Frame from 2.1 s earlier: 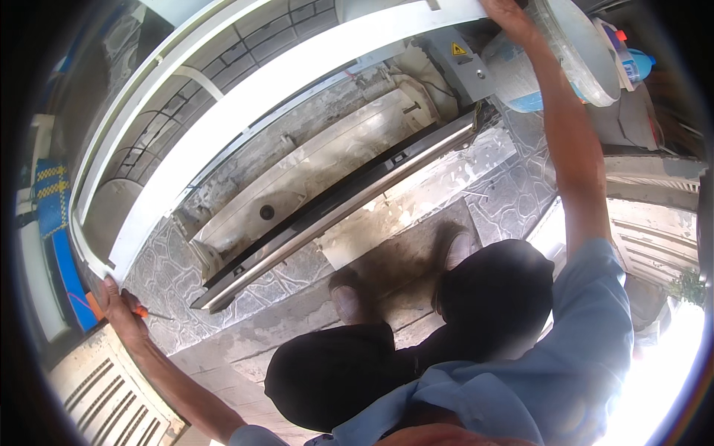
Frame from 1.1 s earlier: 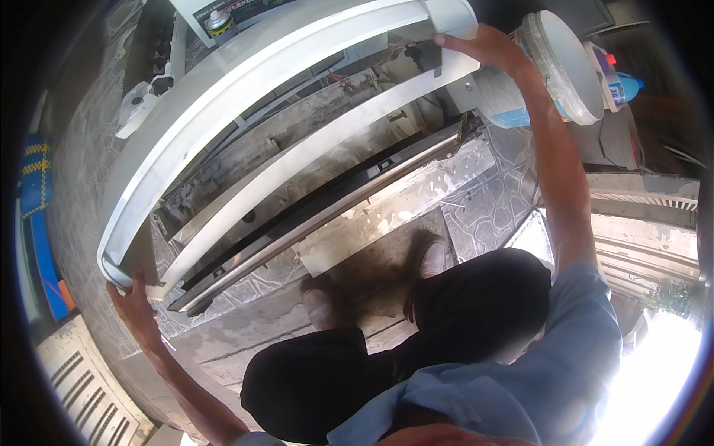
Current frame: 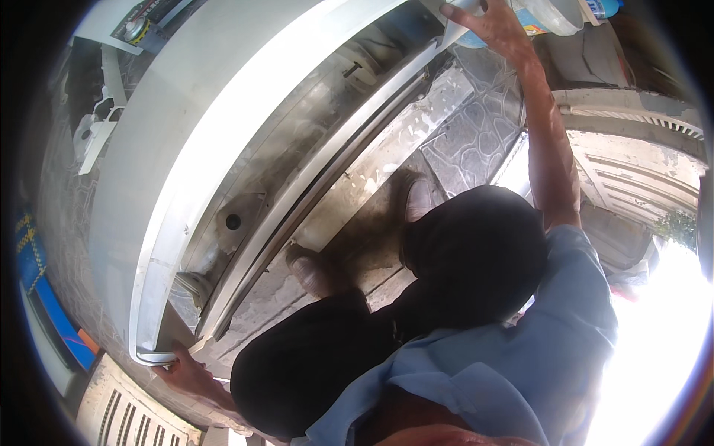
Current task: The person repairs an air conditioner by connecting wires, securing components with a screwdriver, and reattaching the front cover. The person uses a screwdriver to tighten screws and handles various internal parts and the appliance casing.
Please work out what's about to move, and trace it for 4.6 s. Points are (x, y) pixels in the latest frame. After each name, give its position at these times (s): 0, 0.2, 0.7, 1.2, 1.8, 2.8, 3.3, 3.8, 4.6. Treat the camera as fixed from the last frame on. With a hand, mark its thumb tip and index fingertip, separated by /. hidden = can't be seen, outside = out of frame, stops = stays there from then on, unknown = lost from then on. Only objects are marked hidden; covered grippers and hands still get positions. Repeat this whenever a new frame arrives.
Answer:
white air conditioner front cover: (223, 106) (218, 101) (201, 65) (216, 106) (272, 111) (218, 233) (225, 223) (201, 146) (213, 125)
orange-handled screwdriver: hidden hidden (179, 361) (208, 391) hidden hidden hidden hidden hidden
left hand: (168, 339)/(150, 347) (167, 339)/(148, 347) (121, 327)/(112, 327) (168, 360)/(145, 369) (188, 367)/(165, 375) (211, 357)/(192, 361) (210, 360)/(196, 365) (169, 333)/(157, 340) (148, 318)/(135, 330)
right hand: (443, 12)/outside (435, 7)/outside outside outside (456, 39)/(491, 20) (344, 250)/(336, 246) (305, 282)/(317, 276) (262, 259)/(272, 257) (250, 253)/(258, 254)

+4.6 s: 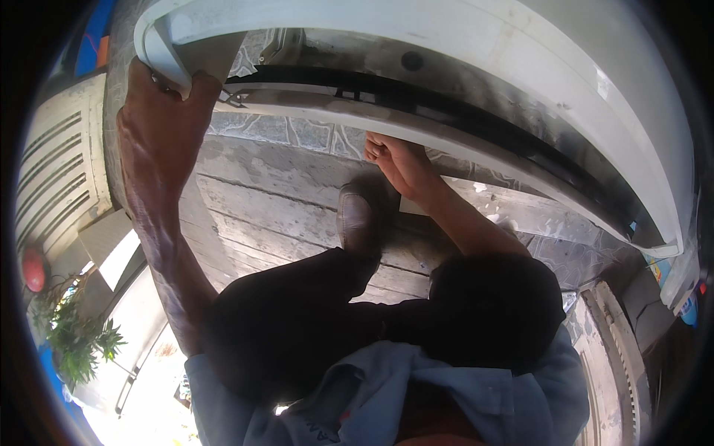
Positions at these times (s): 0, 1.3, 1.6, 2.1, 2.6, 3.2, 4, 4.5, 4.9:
white air conditioner front cover: (502, 33) (510, 16) (561, 31) outside outside (491, 2) stops
orange-handled screwdriver: hidden (155, 93) hidden hidden hidden (130, 200) (244, 82) (256, 77) (258, 76)
translucent plastic bracket with black round bearing: (412, 62) (400, 64) (412, 47) (408, 63) (492, 237) (133, 138) (236, 32) (265, 43) (285, 26)
left hand: (207, 73)/(170, 70) (221, 52)/(181, 50) (231, 44)/(189, 43) (223, 27)/(194, 26) (221, 29)/(190, 32) (130, 145)/(147, 119) (232, 25)/(258, 16) (262, 29)/(288, 28) (284, 23)/(292, 33)
right hand: (368, 138)/(373, 147) (416, 69)/(400, 43) (412, 48)/(400, 25) (440, 85)/(441, 55) (471, 266)/(485, 170) (180, 177)/(217, 148) (455, 270)/(497, 233) (389, 64)/(400, 59) (385, 58)/(393, 58)

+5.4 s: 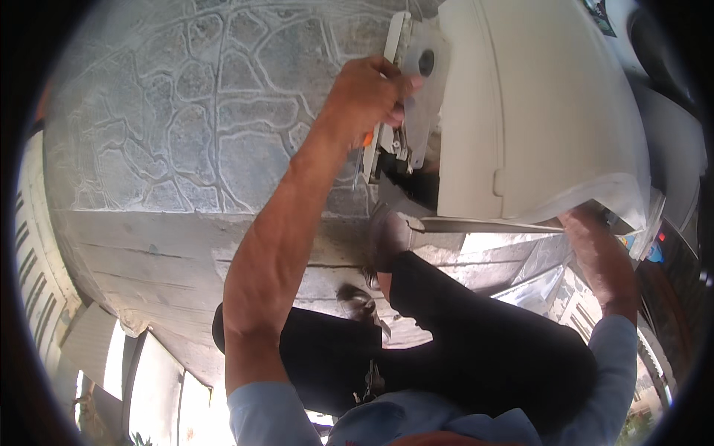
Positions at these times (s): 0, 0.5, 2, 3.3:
orange-handled screwdriver: (366, 142) hidden hidden (345, 167)
translucent plastic bracket with black round bearing: (422, 84) (425, 94) (421, 99) (408, 91)
left hand: (421, 83)/(403, 89) (419, 88)/(399, 92) (398, 82)/(387, 78) (386, 95)/(382, 87)
right hand: (482, 161)/(474, 151) (482, 159)/(475, 149) (447, 127)/(442, 110) (442, 132)/(442, 99)

